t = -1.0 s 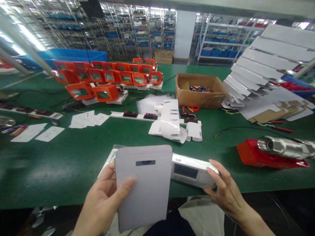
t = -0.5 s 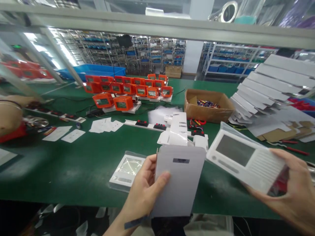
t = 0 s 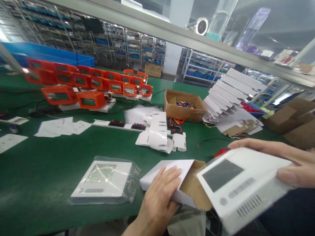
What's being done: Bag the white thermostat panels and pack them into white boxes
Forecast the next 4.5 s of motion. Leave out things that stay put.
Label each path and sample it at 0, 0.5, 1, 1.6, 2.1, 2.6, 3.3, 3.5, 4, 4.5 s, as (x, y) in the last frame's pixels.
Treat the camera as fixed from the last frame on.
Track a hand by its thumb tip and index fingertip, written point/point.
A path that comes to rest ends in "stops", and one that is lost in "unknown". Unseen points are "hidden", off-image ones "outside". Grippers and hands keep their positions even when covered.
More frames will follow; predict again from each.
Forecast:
white cardboard box: (172, 180) (169, 176) (163, 174) (185, 169) (186, 169) (188, 169) (188, 170) (188, 168) (192, 167) (190, 169)
bagged white thermostat panel: (212, 160) (209, 173) (185, 178) (195, 179) (187, 174) (190, 177) hidden hidden hidden hidden
left hand: (171, 191)/(180, 183) (176, 193)/(183, 185) (182, 201)/(183, 157) (198, 191)/(189, 161) (196, 186)/(181, 145) (196, 180)/(187, 158) (198, 185)/(184, 152) (202, 182)/(180, 149) (202, 179)/(183, 147) (195, 174)/(188, 149)

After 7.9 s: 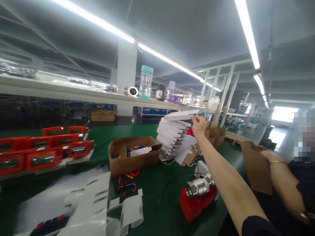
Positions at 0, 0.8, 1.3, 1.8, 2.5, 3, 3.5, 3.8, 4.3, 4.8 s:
white cardboard box: (181, 115) (161, 164) outside outside outside outside outside outside hidden hidden
small barcode sticker: hidden hidden outside outside outside (121, 235) (127, 229) outside hidden hidden
right hand: (193, 116)/(192, 118) (164, 228)/(160, 220) outside outside outside (132, 233)/(133, 235) (133, 231)/(136, 233) outside/(149, 200) outside unknown

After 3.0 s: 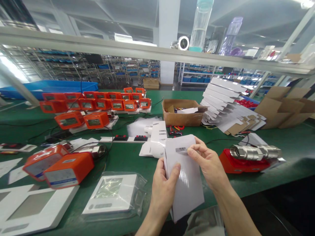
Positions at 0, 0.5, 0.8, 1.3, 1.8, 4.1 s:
white cardboard box: (185, 176) (183, 177) (186, 183) (128, 214) outside (141, 191)
bagged white thermostat panel: (113, 195) (113, 195) (113, 195) (113, 195) (121, 195) (201, 176)
small barcode sticker: (181, 149) (184, 149) (157, 160) (105, 182) (33, 213) hidden
left hand: (179, 162)/(174, 157) (179, 164)/(173, 160) (184, 177)/(177, 167) unknown
right hand: (189, 151)/(188, 153) (188, 151)/(189, 153) (187, 152)/(197, 140) (158, 168)/(157, 161) (135, 208)/(133, 176) (212, 180)/(217, 161)

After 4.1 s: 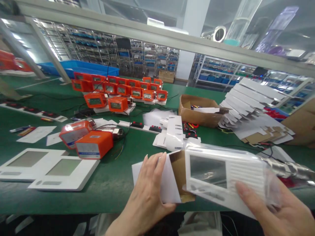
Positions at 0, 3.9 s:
white cardboard box: (160, 178) (205, 181)
left hand: (165, 194)/(165, 157) (205, 194)/(202, 165)
right hand: (239, 186)/(243, 167) (210, 188)/(202, 168)

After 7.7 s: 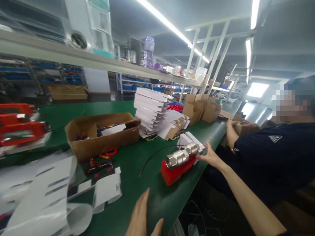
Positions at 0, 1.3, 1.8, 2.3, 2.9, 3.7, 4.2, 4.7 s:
white cardboard box: (196, 146) hidden hidden hidden hidden hidden (214, 136) (214, 136)
orange actuator with steel valve: (178, 165) (200, 134) hidden hidden hidden hidden (201, 137) (201, 137)
orange actuator with steel valve: hidden hidden hidden hidden hidden hidden outside (193, 172)
orange actuator with steel valve: hidden hidden hidden hidden hidden hidden outside (161, 188)

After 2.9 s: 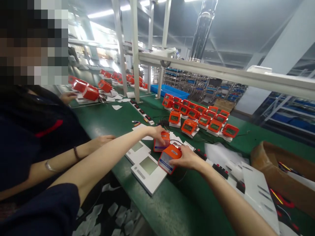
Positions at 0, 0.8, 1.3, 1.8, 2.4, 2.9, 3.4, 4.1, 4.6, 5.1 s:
orange actuator with steel valve: (170, 158) (228, 200) hidden hidden hidden hidden hidden hidden hidden hidden
orange actuator with steel valve: (161, 140) (184, 129) outside outside hidden hidden hidden hidden hidden hidden
white thermostat panel: (135, 150) (135, 150) (135, 150) (135, 150) (135, 150) (135, 150) (136, 149) (185, 208) outside outside
white thermostat panel: (149, 171) (149, 171) (149, 171) (149, 171) (149, 171) (149, 171) (149, 171) outside outside outside
left hand: (164, 145)/(164, 136) (184, 148)/(196, 128) unknown
right hand: (173, 163)/(177, 155) outside/(243, 199) unknown

